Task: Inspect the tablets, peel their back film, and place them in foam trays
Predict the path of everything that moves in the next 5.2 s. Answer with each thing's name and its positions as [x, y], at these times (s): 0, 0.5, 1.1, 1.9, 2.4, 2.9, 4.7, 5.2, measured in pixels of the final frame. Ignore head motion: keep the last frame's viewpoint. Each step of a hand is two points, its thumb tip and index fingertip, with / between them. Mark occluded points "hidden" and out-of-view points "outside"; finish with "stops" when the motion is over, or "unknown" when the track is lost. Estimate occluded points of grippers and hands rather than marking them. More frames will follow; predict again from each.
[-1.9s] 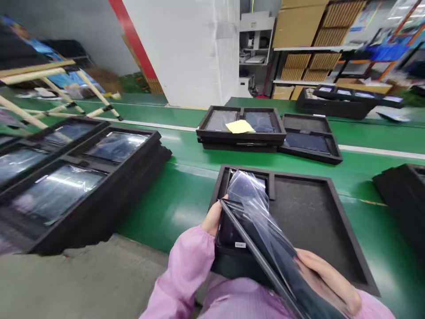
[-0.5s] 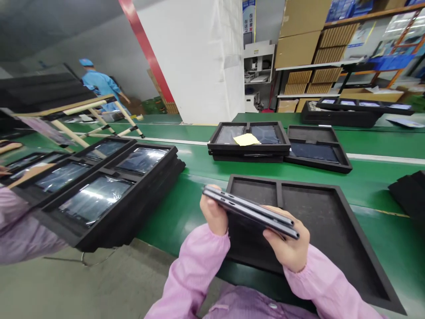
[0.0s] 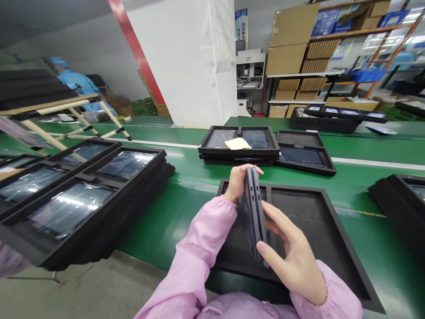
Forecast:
gray tablet: [251, 215] [270, 209] [272, 206] [269, 203] [269, 204] [266, 210] [255, 214] [262, 216]
gray tablet: [260, 211] [279, 205] [281, 202] [277, 199] [277, 200] [275, 205] [265, 213] [277, 208]
clear screen film: [246, 217] [264, 211] [264, 210] [261, 205] [260, 206] [259, 211] [251, 218] [259, 216]
left hand: [242, 163]/[261, 176] [256, 165]/[267, 170] [257, 165]/[267, 168] [254, 163]/[265, 166] [253, 164]/[264, 167] [252, 170]/[265, 173] unknown
right hand: [257, 238]/[257, 201] [285, 214]/[272, 196] [285, 213]/[274, 196] [269, 223]/[269, 190] [270, 224]/[269, 191] [271, 230]/[271, 204] [271, 249]/[259, 229] [265, 217]/[262, 206]

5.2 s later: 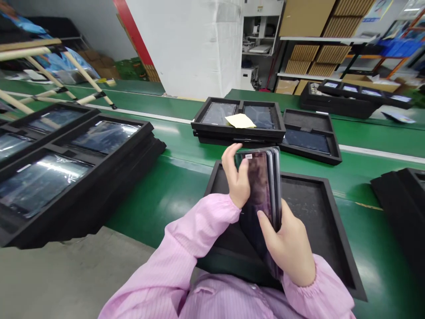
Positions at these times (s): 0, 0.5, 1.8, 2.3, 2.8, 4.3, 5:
gray tablet: [259, 208] [265, 205] [272, 206] [279, 207] [266, 212] [254, 208] [262, 240]
gray tablet: [277, 199] [275, 200] [283, 203] [293, 202] [278, 201] [264, 206] [272, 242]
clear screen film: [256, 208] [258, 205] [265, 209] [271, 208] [260, 215] [249, 211] hidden
left hand: [243, 159]/[245, 151] [239, 150]/[253, 151] [263, 161]/[273, 162] [268, 160]/[276, 157] [242, 145]/[251, 158] [243, 142]/[253, 148] [278, 220]/[278, 165]
right hand: [263, 210]/[260, 196] [258, 224]/[254, 193] [273, 226]/[269, 195] [284, 222]/[275, 199] [269, 252]/[273, 206] [269, 223]/[257, 199] [276, 207]/[275, 176]

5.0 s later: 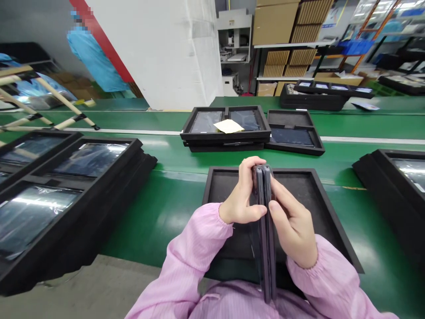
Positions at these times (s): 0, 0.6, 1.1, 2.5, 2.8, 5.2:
gray tablet: [261, 232] [264, 239] [265, 243] hidden hidden [241, 208]
gray tablet: [270, 232] [273, 239] [273, 242] [245, 203] [253, 205] [291, 211]
clear back film: hidden hidden hidden [239, 202] [209, 231] hidden
left hand: [272, 211]/[266, 162] [273, 212]/[270, 171] [276, 209]/[272, 178] [237, 227]/[237, 214] [238, 230]/[241, 217] [224, 248]/[226, 236]
right hand: [269, 200]/[264, 172] [270, 210]/[270, 180] [273, 202]/[271, 190] [253, 211]/[254, 214] [215, 264]/[213, 268] [265, 209]/[268, 217]

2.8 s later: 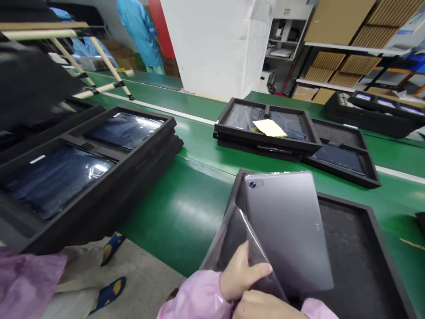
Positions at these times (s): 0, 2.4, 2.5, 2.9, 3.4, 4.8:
gray tablet: [289, 232] [348, 262] stops
clear back film: hidden [278, 232] [277, 230] [261, 235] [236, 241] [305, 274]
left hand: [276, 265]/[272, 243] [247, 275]/[251, 259] [248, 274]/[251, 260] [248, 275]/[253, 256] [248, 268]/[249, 256] [246, 273]/[251, 255]
right hand: [247, 307]/[241, 307] [318, 250]/[317, 260] [304, 255]/[303, 263] unknown

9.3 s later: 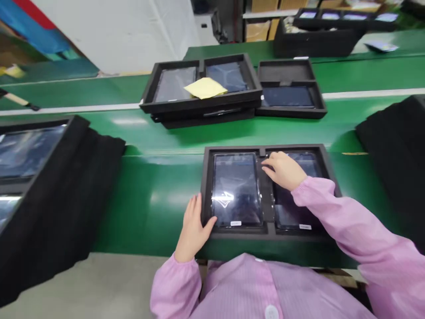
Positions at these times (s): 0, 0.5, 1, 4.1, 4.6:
left hand: [210, 214]/[202, 194] [221, 224]/[225, 217] [218, 221]/[222, 222] unknown
right hand: [266, 167]/[265, 168] [272, 181]/[267, 180] [274, 194]/[267, 194] unknown

